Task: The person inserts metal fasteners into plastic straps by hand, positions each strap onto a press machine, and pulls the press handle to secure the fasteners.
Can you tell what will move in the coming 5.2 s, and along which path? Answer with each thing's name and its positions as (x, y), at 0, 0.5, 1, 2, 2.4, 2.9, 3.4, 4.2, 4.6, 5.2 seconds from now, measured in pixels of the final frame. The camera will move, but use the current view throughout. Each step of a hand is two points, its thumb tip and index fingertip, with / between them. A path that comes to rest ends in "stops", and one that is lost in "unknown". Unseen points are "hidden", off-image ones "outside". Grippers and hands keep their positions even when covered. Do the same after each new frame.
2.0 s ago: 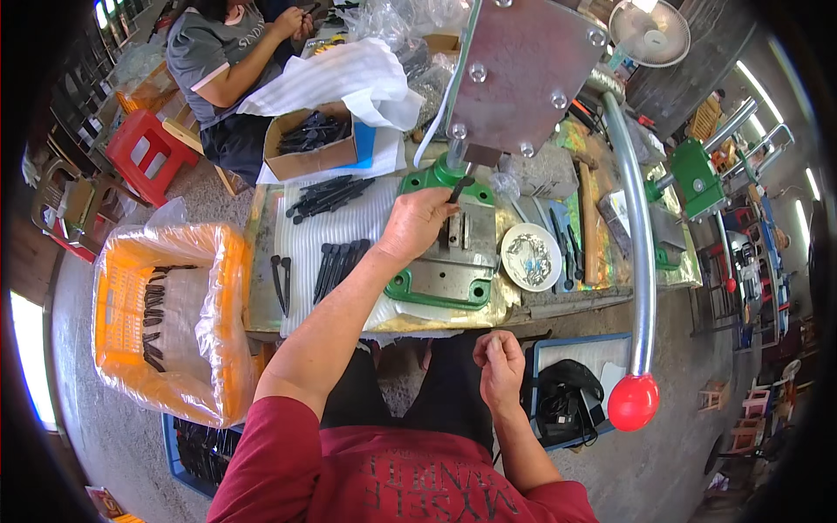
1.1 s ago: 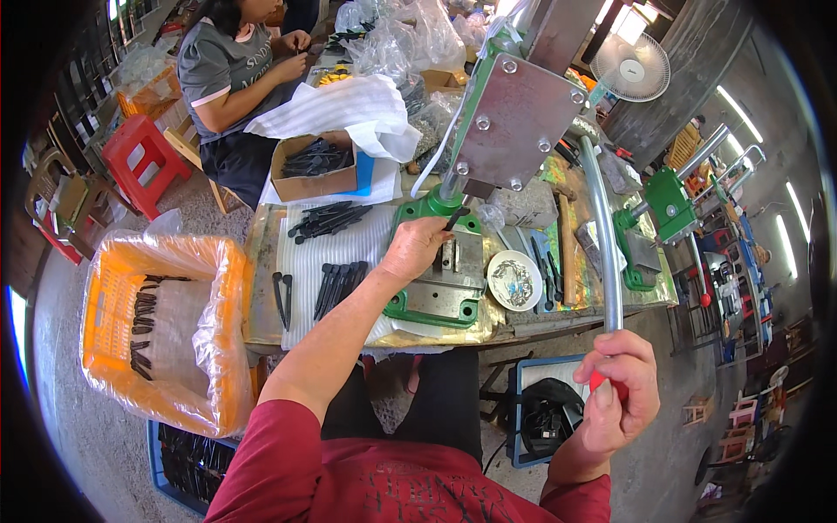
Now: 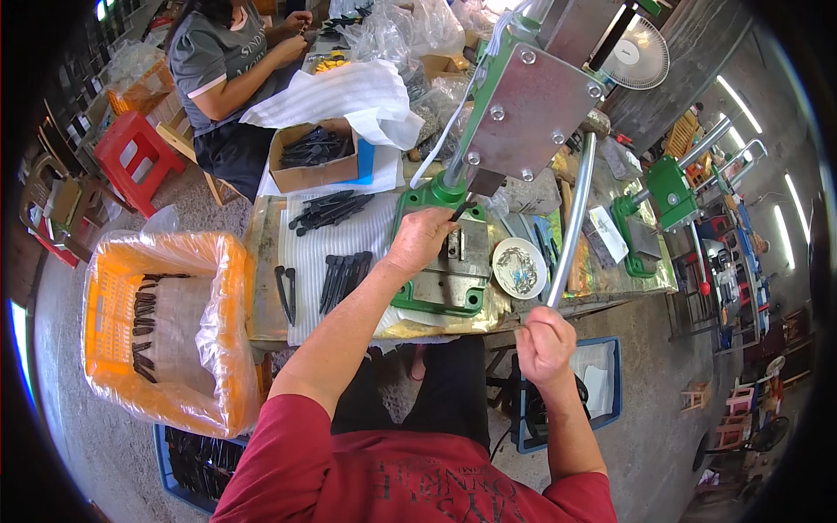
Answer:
black plastic strap: (455, 217) (453, 217) (453, 213) (413, 201) (388, 230) (367, 244) (326, 275) (327, 283) stops
steel press lever with red knob: (573, 229) (624, 238) (567, 224) (618, 241) stops
left hand: (454, 226)/(452, 215) (453, 225)/(452, 214) (450, 222)/(450, 210) (425, 206)/(430, 207) (396, 229)/(406, 231) (376, 245)/(383, 243) (334, 282)/(322, 280) (333, 213)/(331, 202) (337, 220)/(333, 213) (343, 221)/(340, 212)
right hand: (518, 325)/(530, 329) (623, 353)/(623, 362) (510, 323)/(524, 327) (650, 386)/(656, 338) (508, 354)/(500, 346) (461, 354)/(457, 355) (455, 354)/(455, 353) stops

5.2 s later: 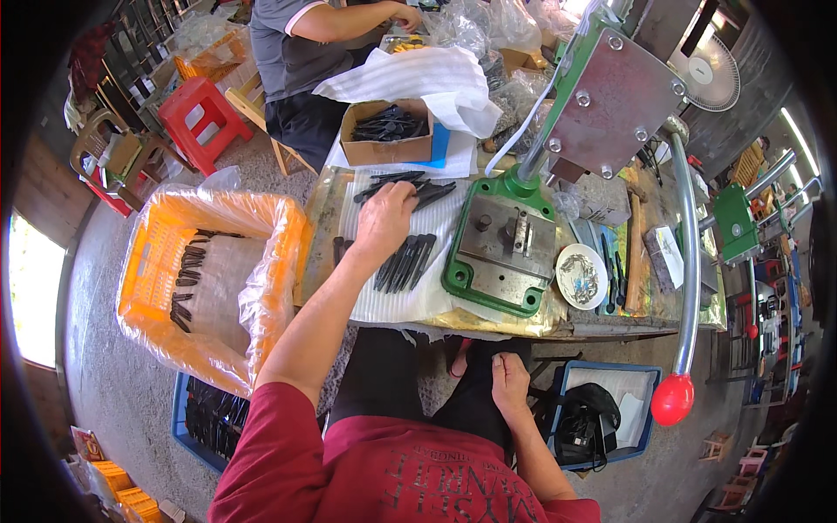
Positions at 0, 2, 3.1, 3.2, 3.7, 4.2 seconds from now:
black plastic strap: (408, 191) (463, 341) (467, 338) (466, 338) (466, 332) (508, 306)
left hand: (412, 200)/(410, 191) (473, 352)/(476, 348) (477, 350)/(479, 348) (476, 349)/(479, 348) (478, 345)/(481, 347) (514, 326)/(516, 323)
right hand: (500, 358)/(498, 357) (573, 281)/(577, 279) (586, 278)/(583, 274) (588, 277)/(584, 273) stops

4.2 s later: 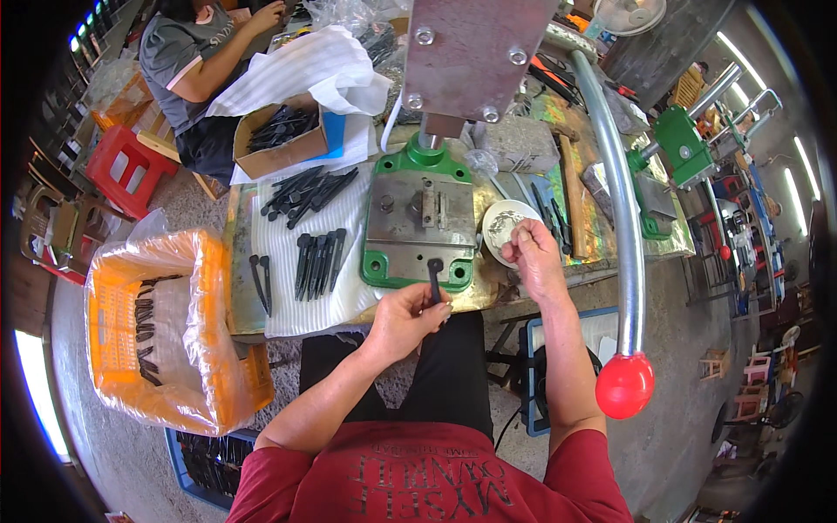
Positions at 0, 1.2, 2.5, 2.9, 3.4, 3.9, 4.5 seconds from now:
black plastic strap: (435, 286) (477, 255) (471, 268) (462, 270) (423, 267) (420, 273) (415, 275)
small metal fastener: (518, 230) (486, 268) (479, 283) (477, 286) (461, 297) (458, 299) (448, 303)
left hand: (447, 306)/(449, 302) (482, 274)/(481, 274) (471, 287)/(473, 287) (470, 285)/(474, 284) (434, 273)/(438, 268) (429, 277)/(435, 273) (430, 282)/(431, 281)
right hand: (520, 228)/(517, 232) (495, 265)/(487, 261) (483, 285)/(484, 280) (482, 292)/(484, 293) (470, 299)/(463, 306) (467, 299)/(461, 307) (456, 302)/(453, 310)

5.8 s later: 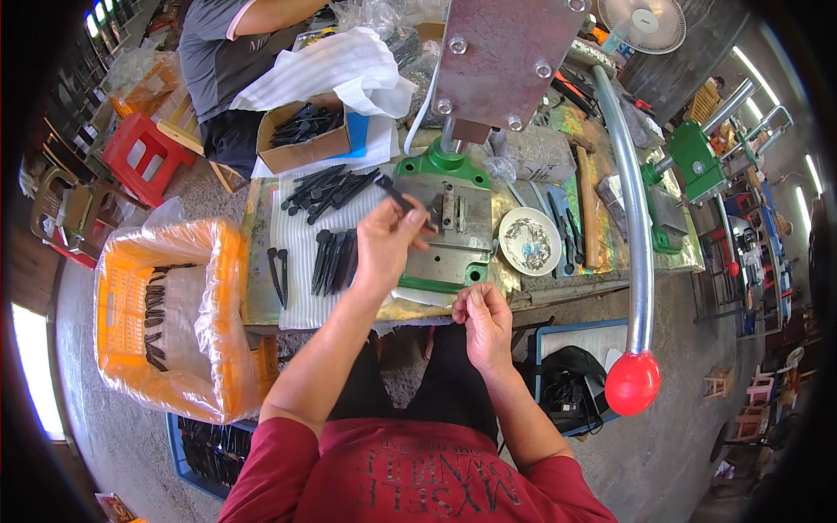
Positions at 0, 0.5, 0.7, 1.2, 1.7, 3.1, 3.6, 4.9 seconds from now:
black plastic strap: (407, 205) (424, 176) (425, 177) (425, 177) (444, 186) stops
steel press lever with red knob: (636, 209) (636, 209) (636, 209) (636, 209) (636, 209) (618, 187) (582, 186) (592, 190)
left hand: (422, 209)/(420, 205) (436, 184)/(433, 181) (435, 184)/(433, 180) (433, 184)/(433, 180) (445, 192)/(444, 182) stops
right hand: (478, 290)/(467, 297) (487, 308)/(478, 314) (488, 310)/(479, 313) (492, 313)/(484, 318) (557, 302)/(552, 299) (636, 371)/(616, 366) (515, 309)/(530, 315) (523, 336)/(545, 337)

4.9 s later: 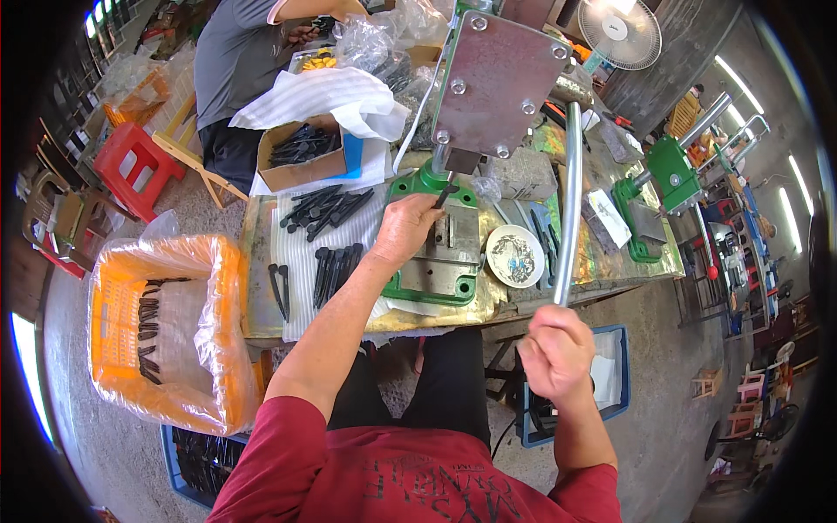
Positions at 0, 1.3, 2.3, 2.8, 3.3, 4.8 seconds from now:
black plastic strap: (439, 203) (396, 193) (378, 207) (378, 205) (421, 199) (436, 209)
steel press lever with red knob: (573, 209) (603, 219) (609, 216) (609, 216) (609, 216) (590, 216)
left hand: (438, 211)/(437, 201) (408, 193)/(411, 195) (394, 209)/(395, 208) (396, 208)/(395, 206) (429, 204)/(429, 201) (442, 215)/(439, 204)
right hand: (515, 339)/(534, 338) (641, 367)/(626, 333) (561, 348)/(548, 331) (541, 348)/(528, 335) (534, 349)/(522, 336) (556, 362)/(558, 352)

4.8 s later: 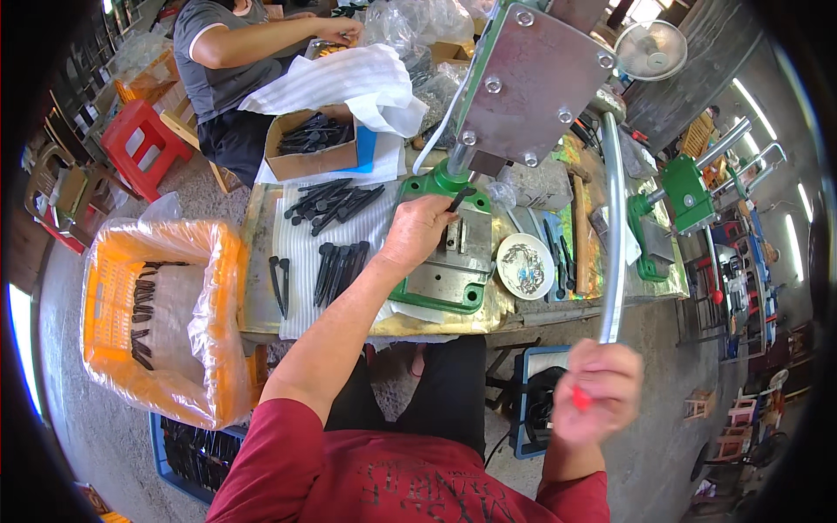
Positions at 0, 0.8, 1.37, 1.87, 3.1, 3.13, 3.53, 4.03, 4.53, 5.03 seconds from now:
black plastic strap: (452, 208) (457, 201) (451, 189) (407, 199) (326, 261) (327, 262) (326, 265) stops
steel press lever with red knob: (617, 233) (634, 232) (639, 235) (637, 238) (642, 234) (642, 234) (642, 234) (642, 234) (638, 240) (653, 237)
left hand: (458, 215)/(456, 203) (459, 208)/(454, 197) (451, 201)/(449, 199) (420, 204)/(424, 202) (337, 274)/(323, 273) (339, 278)/(324, 275) (342, 271)/(330, 266) (406, 280)/(398, 250) (403, 285)/(385, 251) (416, 302)/(392, 260)
right hand: (568, 381)/(570, 370) (616, 394)/(605, 364) (611, 425)/(618, 363) (655, 427)/(668, 357) (501, 355)/(490, 347) (499, 356)/(489, 347) (493, 349)/(486, 342) (482, 306)/(493, 288) (477, 306)/(490, 285) (490, 305)/(497, 288)

